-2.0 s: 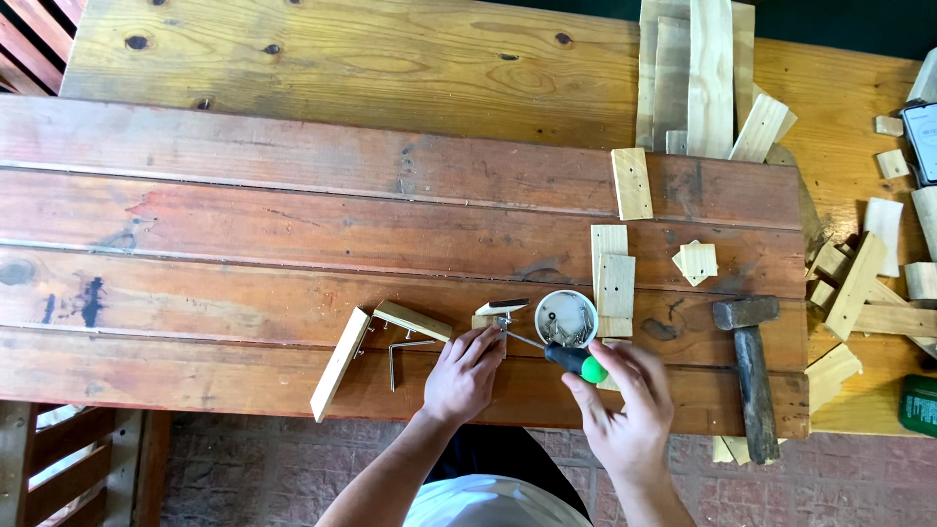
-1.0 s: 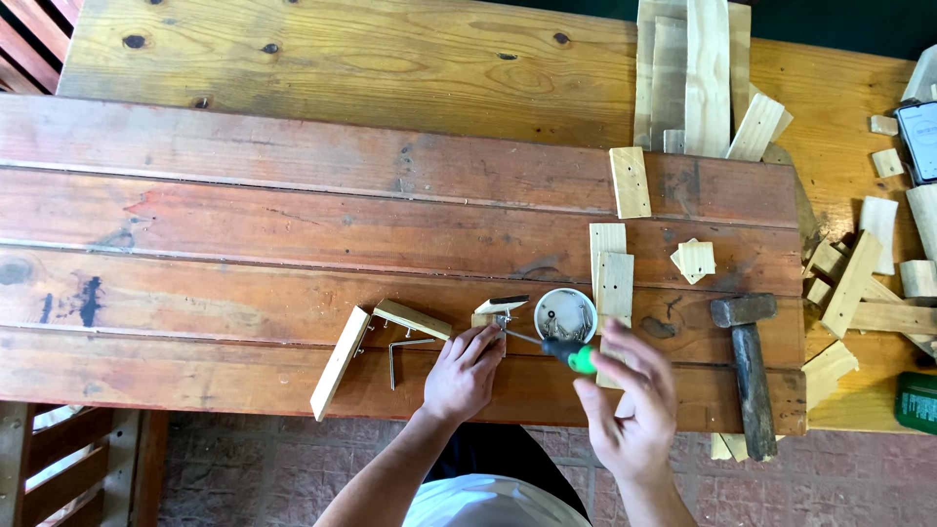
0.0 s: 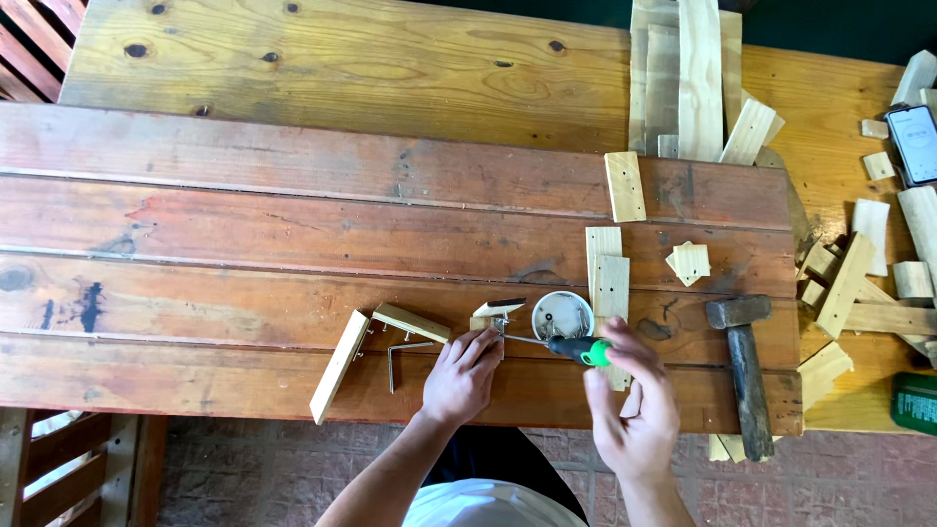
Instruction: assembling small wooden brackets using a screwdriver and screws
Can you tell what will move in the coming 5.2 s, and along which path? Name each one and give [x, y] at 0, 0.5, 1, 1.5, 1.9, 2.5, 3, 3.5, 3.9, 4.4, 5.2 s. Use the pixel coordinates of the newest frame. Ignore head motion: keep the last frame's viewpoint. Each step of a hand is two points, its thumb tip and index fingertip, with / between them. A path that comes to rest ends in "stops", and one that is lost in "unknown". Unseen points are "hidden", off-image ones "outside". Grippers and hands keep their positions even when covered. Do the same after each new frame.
green and black screwdriver: [559, 346] [590, 376] [538, 357] [526, 315] [526, 315] [526, 315] [526, 315] [526, 315] [526, 315] [507, 324] [641, 365]
rectangular wooden slat with holes: [499, 307] [499, 307] [499, 307] [499, 307] [499, 307] [498, 308] [573, 321] [531, 345] [519, 340] [495, 339] [505, 340]
metal L-bracket: [499, 324] [498, 322] [499, 323] [500, 323] [501, 322] [498, 324] [520, 317] [497, 347] [490, 334] [481, 322] [484, 316]
left hand: [491, 359]/[501, 347] [490, 358]/[502, 345] [494, 359]/[502, 347] [493, 360]/[501, 350] [494, 361]/[501, 352] [493, 360]/[502, 346] [507, 381]/[502, 342] [512, 404]/[516, 352] [513, 400]/[497, 336] [494, 385]/[486, 332] [500, 373]/[492, 328]
right hand: [594, 373]/[607, 352] [611, 408]/[632, 393] [536, 405]/[553, 394] [503, 340]/[511, 340] [502, 335]/[507, 332] [517, 328]/[516, 296] [550, 322]/[555, 313] [527, 359]/[516, 345] [519, 370]/[518, 358] [505, 400]/[531, 374] [691, 422]/[701, 389]

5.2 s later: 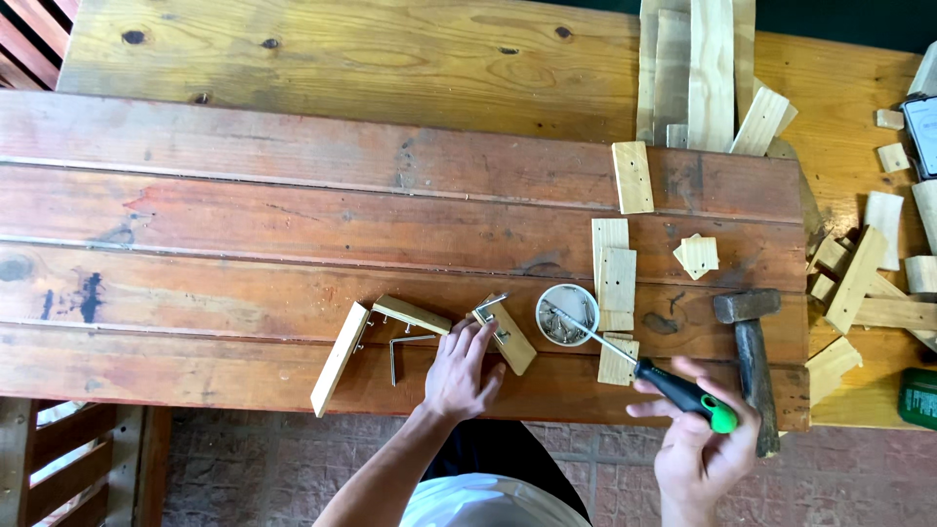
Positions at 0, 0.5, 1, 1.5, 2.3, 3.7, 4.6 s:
green and black screwdriver: [647, 370] [574, 370] [546, 369] [534, 372] [532, 368] [578, 378] [588, 369]
right hand: [695, 422]/[706, 388] [615, 391]/[634, 367] [583, 384]/[621, 365] [545, 380]/[598, 361] [563, 384]/[587, 349] [587, 391]/[620, 377] [611, 406]/[630, 399]

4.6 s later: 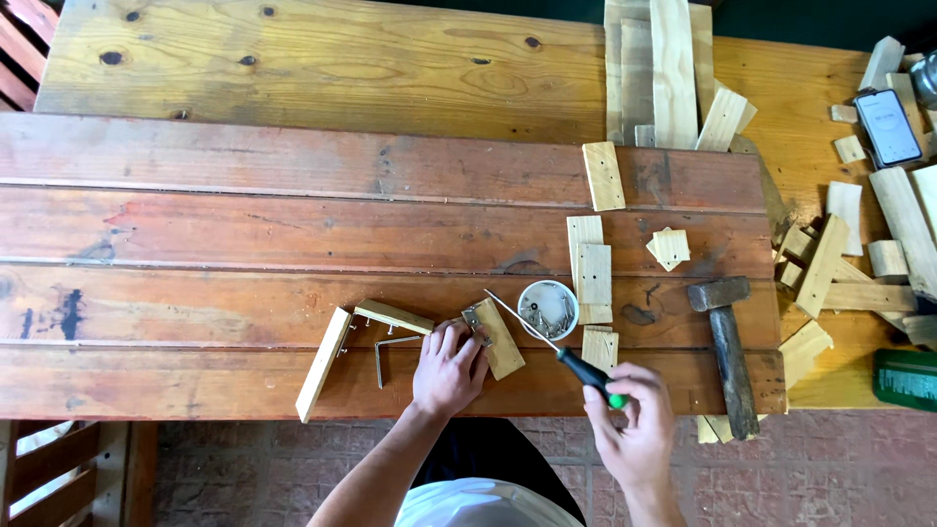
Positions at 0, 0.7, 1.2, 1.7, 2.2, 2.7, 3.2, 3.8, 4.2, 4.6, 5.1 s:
green and black screwdriver: [567, 357] [515, 336] [522, 337] [550, 343] [566, 350] [561, 347] [554, 344] [529, 337] [524, 325] [526, 321] [549, 338]
right hand: [592, 394]/[610, 386] [506, 365]/[515, 356] [525, 333]/[529, 318] [555, 368]/[572, 352] [580, 373]/[602, 350] [573, 363]/[599, 350] [562, 364]/[597, 345] [556, 372]/[573, 329] [566, 356]/[566, 325] [562, 347]/[576, 324] [594, 383]/[601, 367]

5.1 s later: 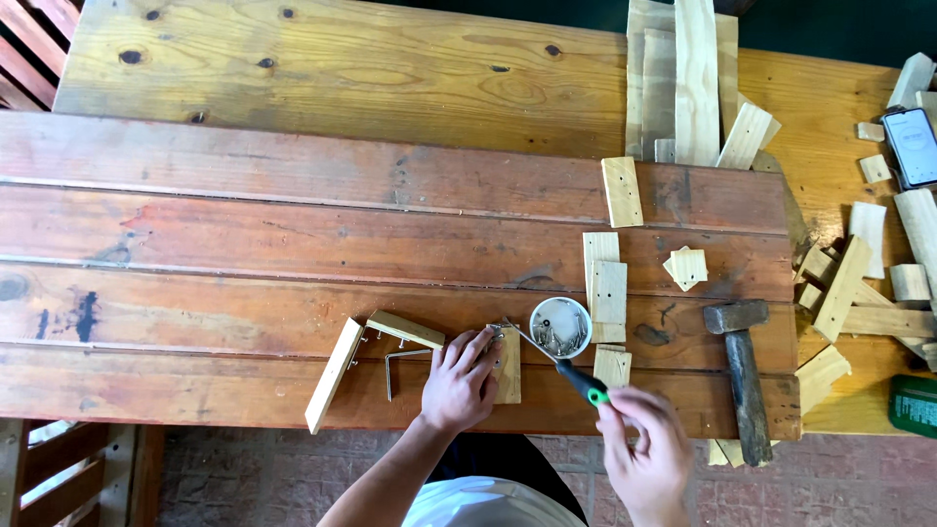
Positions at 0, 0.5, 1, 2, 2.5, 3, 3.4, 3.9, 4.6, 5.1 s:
green and black screwdriver: [565, 367] [547, 388] [524, 356] stops
rectangular wooden slat with holes: [505, 365] [507, 363] [506, 369] [507, 373] [496, 359] [496, 359] [500, 363] [496, 356] [558, 361] [616, 369]
metal L-bracket: [495, 332] [496, 331] [497, 334] [492, 336] [435, 374] [388, 357] stops
small square wooden block: hidden hidden hidden hidden [473, 351] [473, 351] [473, 351] [474, 353] [532, 362] [593, 373]
left hand: [490, 373]/[499, 345] [493, 372]/[501, 343] [495, 373]/[500, 348] [493, 373]/[501, 349] [429, 397]/[429, 386] [391, 384]/[378, 394] [451, 388]/[448, 380] [487, 373]/[472, 354] [552, 386]/[520, 358] [614, 391]/[599, 358]
right hand: [607, 411]/[615, 396] [555, 435]/[567, 418] [506, 358]/[513, 343] [505, 334]/[505, 328] [469, 382]/[463, 372] [418, 356]/[436, 362] [502, 385]/[508, 375] [499, 398]/[492, 386] [568, 397]/[572, 366] [625, 397]/[627, 370]

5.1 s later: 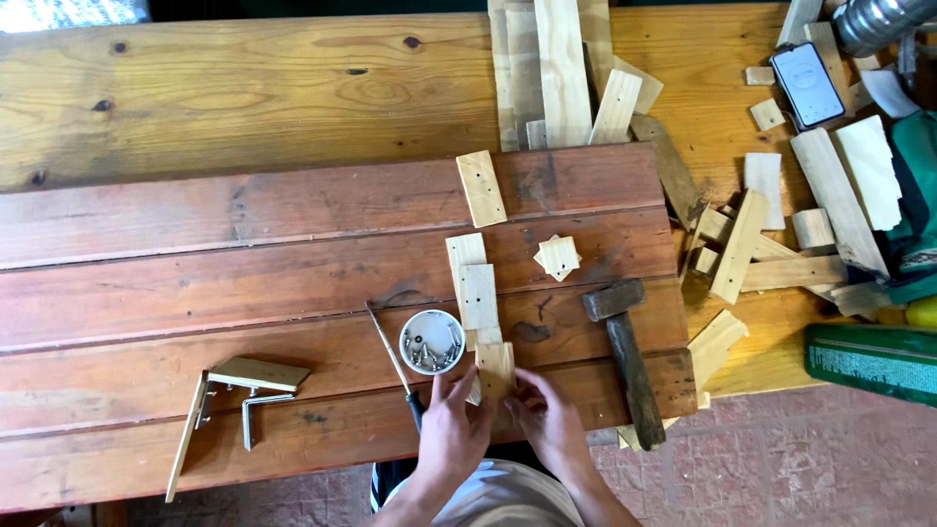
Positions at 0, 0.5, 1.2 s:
rectangular wooden slat with holes: [496, 375] [480, 299] [480, 299]
small square wooden block: [471, 384] [490, 391] [490, 391]
left hand: [490, 400]/[476, 367] [465, 340]/[447, 305] [212, 439]/[198, 411]
right hand: [506, 403]/[510, 373] [505, 332]/[513, 303] [295, 404]/[297, 381]

